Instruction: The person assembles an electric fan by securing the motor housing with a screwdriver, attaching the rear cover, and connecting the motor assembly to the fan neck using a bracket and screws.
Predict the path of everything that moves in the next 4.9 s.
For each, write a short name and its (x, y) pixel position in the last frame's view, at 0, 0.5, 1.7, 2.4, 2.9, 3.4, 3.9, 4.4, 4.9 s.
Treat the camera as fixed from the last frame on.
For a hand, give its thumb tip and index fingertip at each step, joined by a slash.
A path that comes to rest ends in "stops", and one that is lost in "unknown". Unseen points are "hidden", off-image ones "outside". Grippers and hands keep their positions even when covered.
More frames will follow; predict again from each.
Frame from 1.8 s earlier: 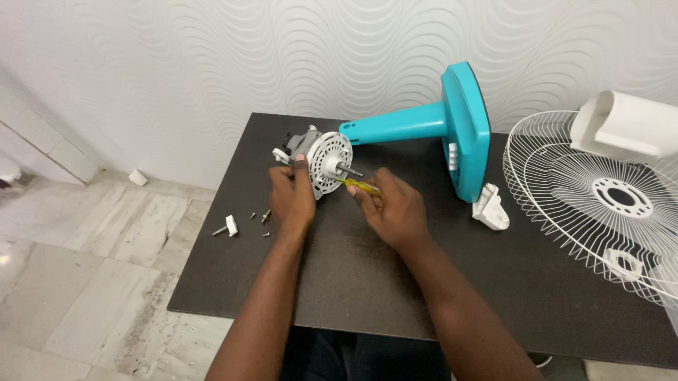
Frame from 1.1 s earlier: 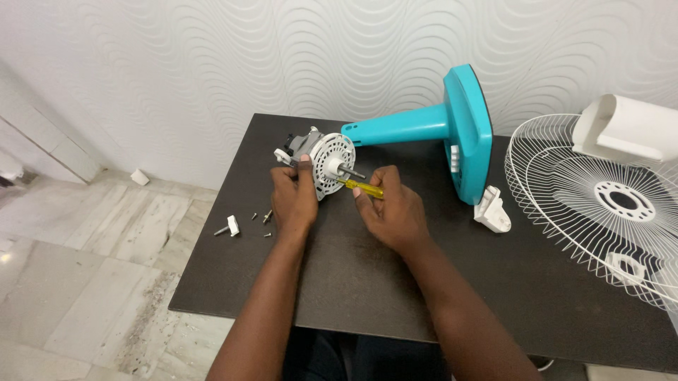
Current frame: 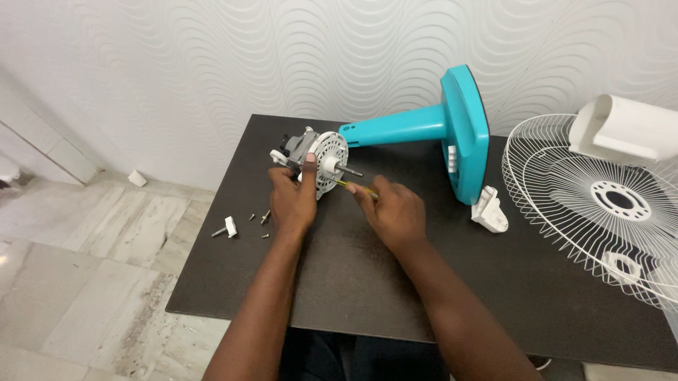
fan motor with round white slotted cover: (319, 160) (320, 159) (322, 158) (324, 160) (324, 158) (328, 162) (340, 173) (342, 178) (346, 183)
yellow-handled screwdriver: (353, 187) (350, 187) (353, 187) (353, 190) (362, 190) (388, 179) (395, 170) (394, 173) (400, 166)
left hand: (314, 157)/(292, 174) (317, 159)/(292, 172) (324, 162)/(298, 173) (325, 162)/(299, 173) (325, 165)/(297, 172) (311, 157)/(306, 178) (320, 162)/(313, 181) (322, 161)/(325, 191) (326, 163)/(327, 195)
right hand: (350, 189)/(375, 195) (345, 196)/(367, 196) (346, 192)/(358, 183) (346, 191)/(355, 183) (349, 185)/(356, 184) (394, 164)/(393, 168) (375, 163)/(382, 176) (365, 168)/(384, 179) (389, 161)/(376, 165)

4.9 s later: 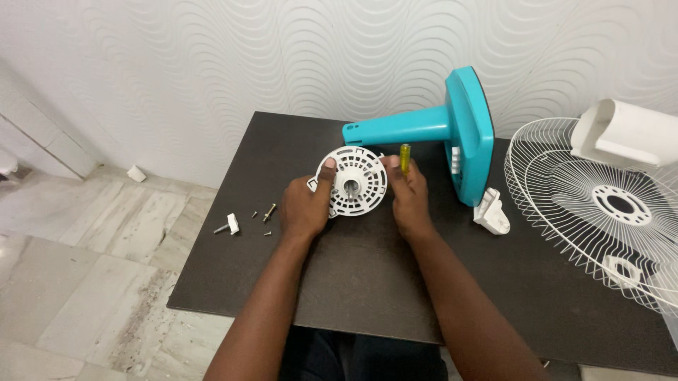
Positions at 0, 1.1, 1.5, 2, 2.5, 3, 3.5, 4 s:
fan motor with round white slotted cover: (351, 181) (356, 187) (358, 189) (361, 183) (363, 182) (365, 182) (373, 180) (379, 181)
left hand: (332, 161)/(331, 193) (344, 163)/(334, 195) (345, 167)/(332, 190) (302, 200)/(294, 195) (276, 231)/(270, 231) (372, 231)/(368, 225) (373, 184)/(375, 174) (373, 180)/(379, 166)
right hand: (394, 160)/(380, 164) (379, 175)/(375, 164) (381, 171)/(379, 166) (383, 167)/(388, 163) stops

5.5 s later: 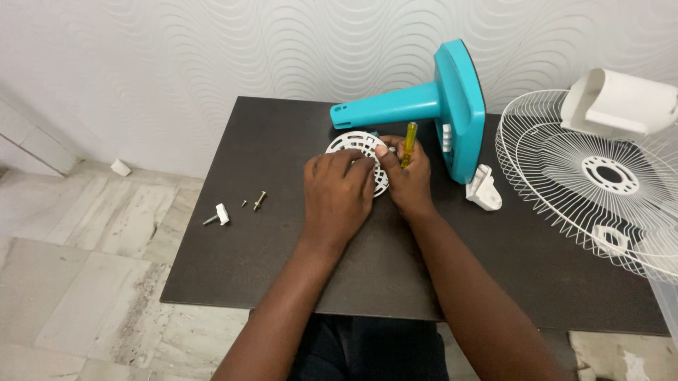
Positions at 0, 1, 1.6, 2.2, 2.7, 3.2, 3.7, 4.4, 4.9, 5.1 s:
fan motor with round white slotted cover: (366, 159) (362, 162) (357, 168) (359, 168) (344, 158) (327, 151) stops
yellow-handled screwdriver: (408, 148) (409, 148) (410, 148) (408, 146) (408, 145) (399, 151) (383, 154) stops
left hand: (373, 171)/(371, 162) (374, 171)/(371, 161) (339, 141)/(335, 138) (343, 148)/(348, 145) (329, 139)/(315, 132) (327, 140)/(292, 128) (313, 133)/(283, 128) (317, 133)/(286, 128) stops
right hand: (378, 148)/(387, 143) (380, 147)/(387, 146) (384, 148)/(390, 147) (383, 147)/(390, 149) (393, 140)/(385, 145) (394, 139)/(388, 151) (371, 153)/(379, 145) stops

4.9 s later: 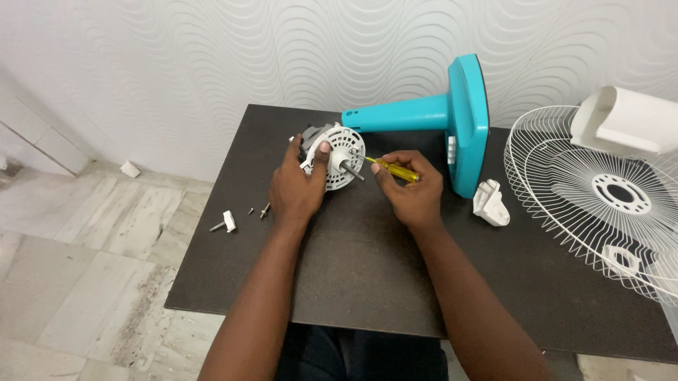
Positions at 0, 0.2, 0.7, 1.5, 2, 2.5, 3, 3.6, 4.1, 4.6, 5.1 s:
yellow-handled screwdriver: (388, 167) (387, 167) (385, 168) (376, 166) (375, 165) (376, 166) (375, 170) (372, 167) (374, 170) stops
right hand: (376, 167)/(385, 160) (376, 166)/(386, 160) (377, 165)/(385, 162) (377, 164)/(383, 167) (374, 172)/(387, 160) (373, 166)/(384, 173) (368, 166)/(379, 172) (373, 173)/(379, 164) (372, 177)/(384, 166) (370, 170)/(381, 171) (369, 170)/(380, 172)

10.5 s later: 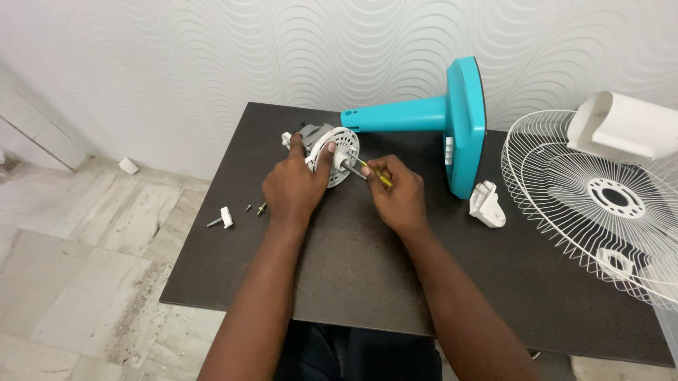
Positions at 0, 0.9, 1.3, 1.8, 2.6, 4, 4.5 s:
yellow-handled screwdriver: (372, 170) (366, 176) (365, 176) (366, 178) (366, 178) (395, 166) (387, 169)
small metal screw: (248, 207) hidden hidden hidden hidden (364, 170) (355, 165)
left hand: (332, 147)/(295, 137) (282, 153)/(286, 160) (256, 186)/(258, 183) (252, 209)/(253, 199) (253, 189)/(258, 179) (317, 159)/(296, 143) (328, 165)/(314, 164)

